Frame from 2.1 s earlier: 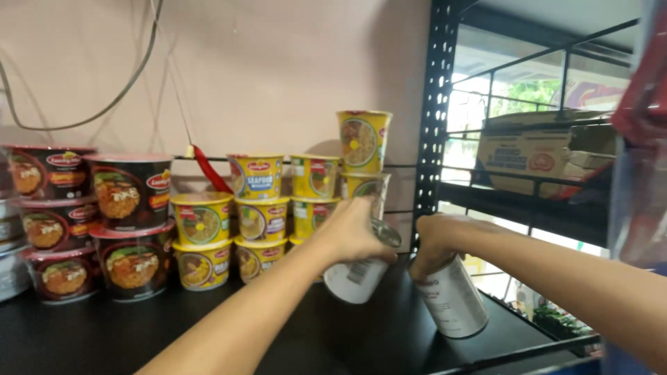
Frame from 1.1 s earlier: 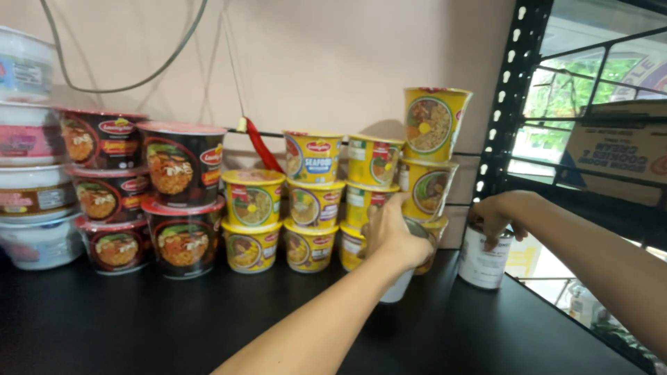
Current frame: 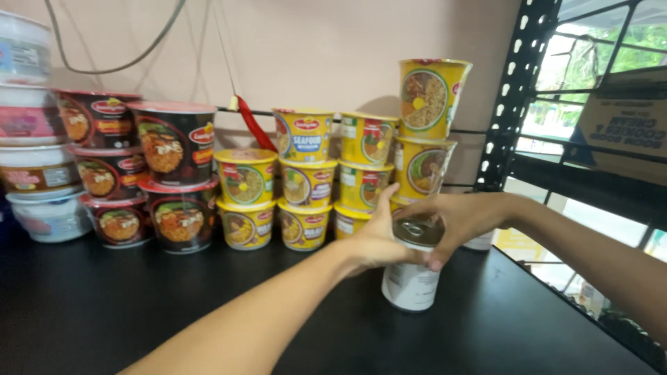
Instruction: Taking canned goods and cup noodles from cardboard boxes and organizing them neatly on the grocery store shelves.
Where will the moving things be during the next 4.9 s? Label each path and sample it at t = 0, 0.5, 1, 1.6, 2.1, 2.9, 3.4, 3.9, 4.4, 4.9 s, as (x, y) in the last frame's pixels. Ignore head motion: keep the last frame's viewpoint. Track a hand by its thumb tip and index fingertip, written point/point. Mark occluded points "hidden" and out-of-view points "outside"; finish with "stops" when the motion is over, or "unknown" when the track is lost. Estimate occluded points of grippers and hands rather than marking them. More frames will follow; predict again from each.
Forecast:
white Delimondo can: (413, 268) (515, 199) (505, 176) (504, 180) (514, 180) (514, 180) (514, 180) (514, 180) (514, 180) hidden
stack of large yellow noodle cups: (422, 167) (422, 167) (422, 167) (422, 167) (441, 168) (427, 172) (419, 174) (430, 170) (411, 163) (411, 163)
stack of small yellow noodle cups: (363, 186) (363, 186) (363, 186) (378, 185) (378, 184) (370, 187) (368, 187) (362, 180) stops
left hand: (429, 261)/(390, 183) (416, 240)/(431, 222) (401, 237)/(426, 211) (402, 246)/(442, 217) (386, 236)/(405, 221) (379, 234)/(393, 224) (376, 236)/(409, 224) (212, 65)/outside (75, 216)/(52, 196) outside/(8, 111)
right hand: (437, 270)/(399, 219) (514, 190)/(501, 161) (499, 170)/(502, 159) (482, 169)/(506, 148) (447, 235)/(445, 213) (430, 231)/(422, 221) (433, 238)/(432, 237) (436, 269)/(445, 263) (413, 255)/(383, 213) (275, 185)/(243, 112)

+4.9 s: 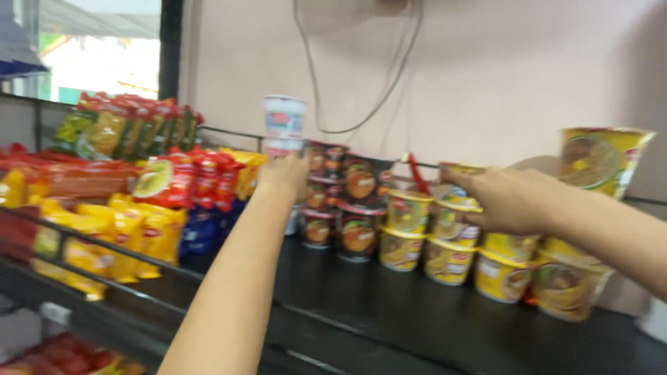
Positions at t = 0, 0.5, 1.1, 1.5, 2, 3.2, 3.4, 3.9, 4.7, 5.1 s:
stack of white Nissin noodle cups: (282, 156) (282, 156) (282, 156) (279, 169) (277, 171) (288, 170) stops
left hand: (298, 187)/(306, 166) (271, 189)/(274, 129) (280, 192)/(300, 148) (289, 199)/(295, 141) (286, 206)/(261, 173) (297, 210)/(261, 182) (296, 211)/(262, 185) (292, 198)/(266, 183) (299, 182)/(265, 170) (302, 184)/(266, 158)
right hand: (463, 221)/(442, 173) (318, 191)/(324, 152) (325, 212)/(333, 184) (324, 219)/(332, 192) (320, 223)/(331, 200) (304, 230)/(317, 220) (302, 231)/(314, 220) (308, 239)/(317, 228) (306, 242)/(314, 232) (304, 245)/(313, 235)

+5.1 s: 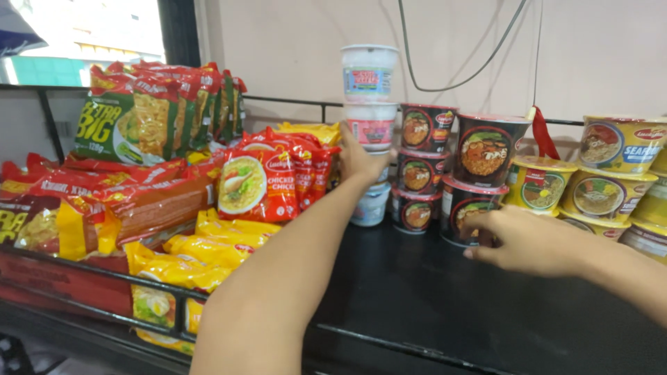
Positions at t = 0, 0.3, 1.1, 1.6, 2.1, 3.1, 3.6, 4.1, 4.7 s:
stack of white Nissin noodle cups: (369, 140) (372, 133) (379, 128) (377, 126) (373, 133) (375, 169) hidden hidden hidden
left hand: (394, 153)/(338, 121) (390, 148)/(342, 114) (400, 132)/(345, 123) (398, 128)/(343, 118) (393, 94)/(335, 61) unknown
right hand: (463, 256)/(461, 235) (466, 255)/(466, 236) (391, 198)/(383, 190) (393, 189)/(391, 185) (406, 144)/(411, 137) unknown

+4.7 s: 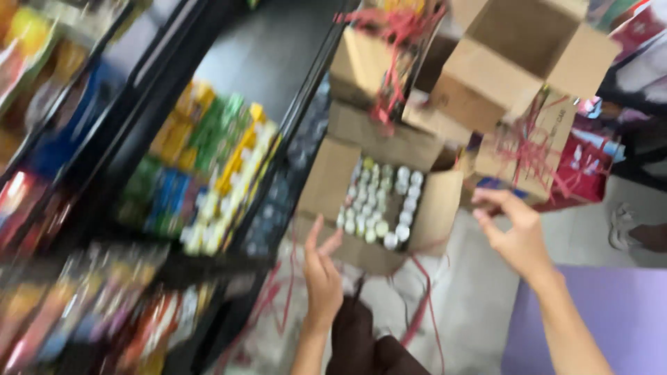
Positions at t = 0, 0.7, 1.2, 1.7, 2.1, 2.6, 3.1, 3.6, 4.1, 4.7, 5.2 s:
orange and blue MaLing luncheon meat can: hidden hidden hidden hidden (335, 145) (335, 145) (335, 145) (332, 151) (332, 146) (313, 153) (307, 155)
orange chicken luncheon meat can: hidden hidden hidden hidden (327, 164) (327, 164) (327, 164) (327, 164) (327, 164) (319, 169) (338, 153)
open cardboard box of cans: (379, 200) (379, 200) (385, 195) (380, 177) (373, 174) (378, 175) (365, 175) (378, 185) (374, 181) (381, 170) (381, 180)
left hand: (319, 250)/(317, 220) (372, 203)/(373, 191) (355, 201)/(357, 189) (348, 168)/(342, 152) (329, 158)/(319, 142) (354, 160)/(350, 143) (346, 155)/(337, 139) (328, 148)/(320, 139) (325, 150)/(315, 137) (309, 157)/(309, 148) (292, 159)/(303, 147)
right hand: (479, 215)/(480, 196) (395, 190)/(396, 173) (369, 185)/(369, 172) (360, 174)/(357, 162) (359, 166)/(359, 152) (380, 170)/(380, 152) (383, 169)/(382, 159) (337, 165)/(334, 143) (333, 156)/(332, 134) (324, 181)/(316, 158) (345, 153)/(343, 140)

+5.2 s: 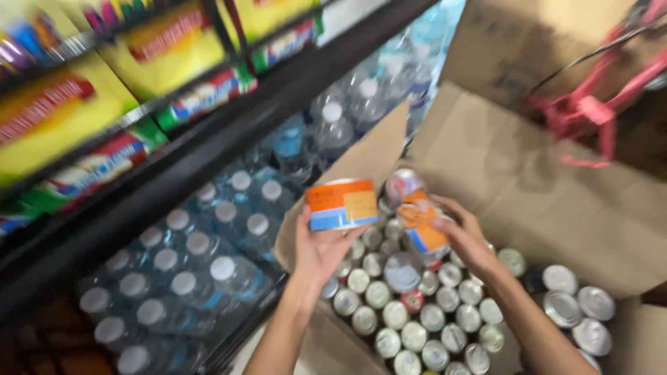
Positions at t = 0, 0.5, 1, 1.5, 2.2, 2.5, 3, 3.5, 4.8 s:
orange and blue MaLing luncheon meat can: (342, 205) (507, 197) hidden hidden hidden hidden hidden hidden hidden
left hand: (306, 207)/(340, 190) (400, 161)/(469, 155) unknown
right hand: (430, 227)/(429, 199) outside unknown

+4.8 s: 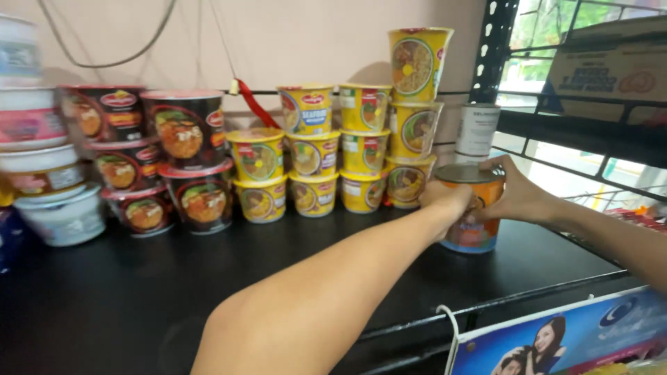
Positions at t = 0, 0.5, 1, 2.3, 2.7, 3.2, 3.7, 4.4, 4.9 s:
white Delimondo can: (469, 161) (469, 161) hidden hidden hidden hidden hidden (507, 201) (518, 205)
white Delimondo can: (477, 130) (477, 130) (477, 130) (477, 130) (477, 130) (477, 130) (492, 137) (506, 146) (526, 149)
orange and blue MaLing luncheon meat can: (470, 231) (464, 234) (462, 211) (468, 213) (469, 214) (472, 207) (472, 207) (483, 224) (491, 227)
orange chicken luncheon meat can: (470, 189) (469, 200) (466, 183) (469, 184) (469, 186) (473, 180) (473, 180) (484, 193) (482, 194)
stack of large yellow noodle cups: (415, 129) (415, 135) (417, 139) (425, 139) (426, 140) stops
left hand: (465, 191)/(454, 193) (415, 200)/(424, 177) (410, 199)/(412, 175) (432, 190)/(430, 188) (430, 184)/(430, 182) (426, 183)/(433, 170) (435, 203)/(437, 199) (455, 228)/(496, 225) (497, 229)/(503, 181)
right hand: (470, 221)/(484, 168) (487, 236)/(481, 193) (483, 212)/(483, 189) (479, 215)/(476, 176) (479, 217)/(476, 172) (496, 151)/(526, 165) (472, 164)/(484, 153) (492, 173)/(507, 152) (502, 176)/(509, 165)

